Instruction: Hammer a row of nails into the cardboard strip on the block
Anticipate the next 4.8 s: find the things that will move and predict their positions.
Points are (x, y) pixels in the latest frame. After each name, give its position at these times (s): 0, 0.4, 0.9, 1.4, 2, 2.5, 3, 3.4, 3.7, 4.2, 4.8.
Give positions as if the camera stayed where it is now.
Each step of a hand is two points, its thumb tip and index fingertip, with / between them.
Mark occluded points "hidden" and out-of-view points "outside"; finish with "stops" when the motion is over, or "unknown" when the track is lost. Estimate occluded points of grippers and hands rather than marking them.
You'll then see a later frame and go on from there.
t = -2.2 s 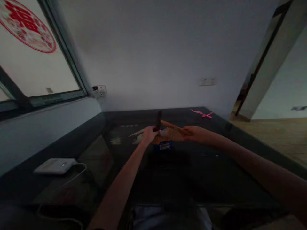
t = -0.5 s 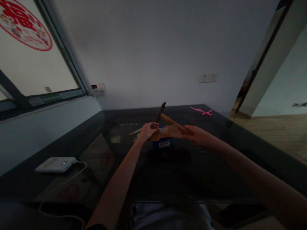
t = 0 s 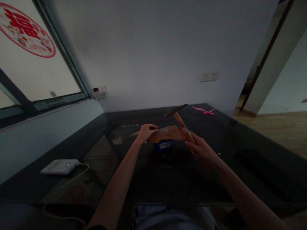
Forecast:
wooden-handled hammer: (183, 127) (188, 128) (191, 129) (191, 130) (192, 130) (191, 130) (191, 130) (189, 130) (189, 131) (186, 125) (178, 121)
small metal nail: hidden hidden hidden hidden (170, 153) (175, 154) (160, 122) (161, 125) (162, 127) (163, 129) (162, 129)
left hand: (158, 130)/(158, 129) (154, 127)/(156, 123) (166, 156)/(169, 155) (165, 154)/(165, 155) (169, 155)/(172, 153) (175, 153)/(176, 153) (160, 122)/(160, 121) (160, 126)/(161, 125) (162, 127)/(163, 125) (163, 128)/(163, 127) (163, 129)/(163, 129)
right hand: (185, 142)/(183, 137) (187, 142)/(188, 139) (188, 141)/(191, 141) (188, 142)/(190, 141) (189, 141)/(191, 140) (189, 141)/(192, 140) (188, 142)/(190, 141) (187, 142)/(190, 141) (187, 143)/(190, 142) (185, 136)/(187, 136) (184, 131)/(190, 132)

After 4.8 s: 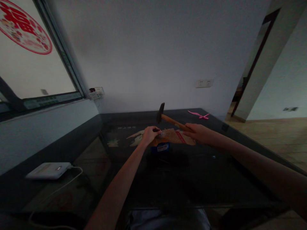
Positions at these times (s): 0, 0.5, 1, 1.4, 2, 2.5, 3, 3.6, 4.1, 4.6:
wooden-handled hammer: (176, 124) (176, 128) (175, 128) (175, 128) (182, 129) (196, 130) (193, 131) stops
left hand: (161, 132)/(160, 132) (161, 133)/(160, 132) (161, 133)/(160, 132) (160, 133)/(160, 132) (162, 132)/(161, 123) (166, 155)/(170, 153) (161, 161)/(164, 160) (157, 160)/(161, 159) (163, 161)/(167, 161) (169, 156)/(167, 155)
right hand: (182, 134)/(188, 135) (184, 137)/(188, 138) (183, 137)/(186, 138) (183, 138)/(186, 140) (182, 142)/(183, 141) (191, 141)/(192, 142) (189, 141)/(192, 144) stops

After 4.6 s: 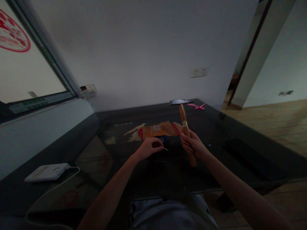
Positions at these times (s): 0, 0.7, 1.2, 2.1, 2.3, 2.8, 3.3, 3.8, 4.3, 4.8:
wooden-handled hammer: (185, 123) (184, 124) (184, 123) (175, 114) (172, 116) (173, 115) (172, 120) (172, 121) (183, 121) (191, 123)
small metal nail: (166, 149) (161, 141) (158, 124) (158, 126) (158, 127) (158, 126) (158, 127) (157, 128) hidden hidden
left hand: (164, 149)/(163, 148) (162, 140)/(160, 139) (158, 122)/(158, 122) (158, 125)/(158, 125) (158, 126)/(158, 125) (158, 126)/(158, 125) (159, 126)/(158, 126) (159, 126)/(158, 126) (157, 127)/(159, 124) (164, 148)/(164, 148)
right hand: (181, 134)/(183, 135) (180, 134)/(183, 136) (180, 135)/(183, 136) (180, 124)/(185, 126) (182, 126)/(187, 127) (182, 124)/(187, 126) (182, 128)/(186, 129) (181, 129)/(185, 131) (183, 130)/(184, 135) (190, 130)/(191, 135)

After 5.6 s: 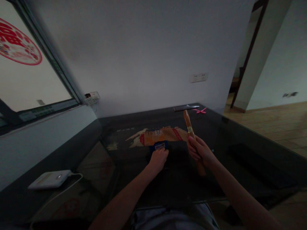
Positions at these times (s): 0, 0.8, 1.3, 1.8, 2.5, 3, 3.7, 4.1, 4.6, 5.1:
wooden-handled hammer: (190, 129) (187, 130) (185, 131) (181, 119) (176, 124) (177, 121) (183, 122) (176, 122) (172, 124) (171, 123)
left hand: (165, 155)/(167, 155) (160, 126)/(161, 126) (161, 130)/(162, 129) (161, 130)/(160, 129) (162, 131)/(161, 130) (162, 131)/(161, 130) (159, 131)/(159, 128) (159, 130)/(159, 130) stops
right hand: (189, 137)/(192, 144) (187, 139)/(189, 143) (185, 139)/(188, 144) (185, 129)/(190, 133) (185, 132)/(191, 134) (185, 130)/(190, 133) (189, 133)/(194, 138) (184, 131)/(190, 134) (181, 130)/(186, 132) (180, 131)/(184, 134)

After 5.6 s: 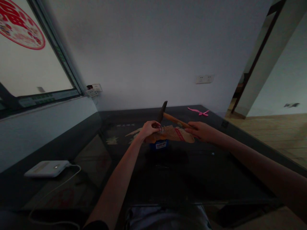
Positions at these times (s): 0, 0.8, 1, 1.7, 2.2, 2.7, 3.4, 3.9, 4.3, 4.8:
wooden-handled hammer: (177, 121) (175, 121) (174, 124) (172, 124) (172, 124) (173, 119) (168, 122) (167, 123) (169, 122) (166, 126)
left hand: (160, 130)/(161, 127) (160, 130)/(159, 129) (160, 130)/(159, 129) (157, 130)/(156, 130) (157, 131)/(156, 130) (157, 130)/(157, 130) (153, 130)/(153, 128) stops
right hand: (185, 130)/(191, 133) (182, 130)/(187, 133) (182, 132)/(186, 134) (179, 131)/(183, 134) (179, 131)/(183, 135) (181, 129)/(186, 132) (175, 130)/(181, 134) (175, 132)/(178, 135) stops

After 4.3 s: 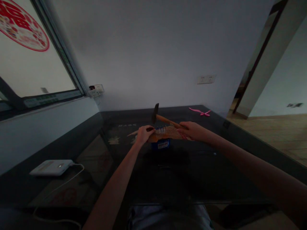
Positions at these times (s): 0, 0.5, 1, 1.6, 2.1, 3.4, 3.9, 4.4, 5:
wooden-handled hammer: (170, 123) (168, 126) (168, 124) (169, 124) (192, 125) (194, 127) stops
small metal nail: hidden hidden hidden hidden hidden (166, 159) (166, 156) (167, 156) (173, 156)
left hand: (154, 130)/(155, 129) (155, 131)/(154, 129) (154, 131)/(154, 130) (151, 129)/(150, 127) (163, 144)/(165, 142) (160, 157)/(161, 158) (161, 155)/(164, 155) (163, 155)/(164, 156) (171, 154)/(168, 153)
right hand: (177, 131)/(182, 134) (176, 132)/(180, 135) (176, 131)/(181, 134) (177, 132)/(182, 134) (186, 138)/(190, 139) stops

